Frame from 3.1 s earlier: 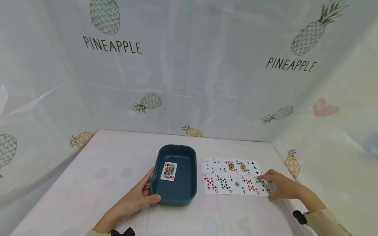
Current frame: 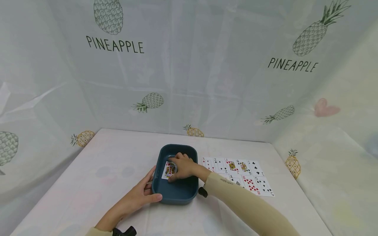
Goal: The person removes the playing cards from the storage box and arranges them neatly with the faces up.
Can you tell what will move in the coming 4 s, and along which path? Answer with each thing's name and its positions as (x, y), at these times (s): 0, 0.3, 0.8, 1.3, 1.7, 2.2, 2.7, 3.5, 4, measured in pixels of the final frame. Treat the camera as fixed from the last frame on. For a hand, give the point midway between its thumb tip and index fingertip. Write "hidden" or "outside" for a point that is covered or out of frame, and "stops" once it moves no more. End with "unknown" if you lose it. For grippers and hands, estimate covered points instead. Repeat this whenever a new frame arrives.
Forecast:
king of hearts playing card: (169, 170) (170, 171) (169, 171) (169, 172) (175, 168) (199, 166) (235, 179) (278, 185) (276, 187)
right hand: (167, 171) (167, 172) (166, 173) (166, 174) (172, 171) (199, 170) (237, 182) (281, 190) (278, 191)

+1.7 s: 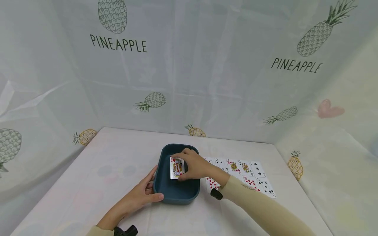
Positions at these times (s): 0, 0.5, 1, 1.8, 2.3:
king of hearts playing card: (177, 168) (201, 166) (237, 179) (280, 186) (279, 188)
right hand: (174, 170) (201, 170) (239, 182) (283, 191) (281, 193)

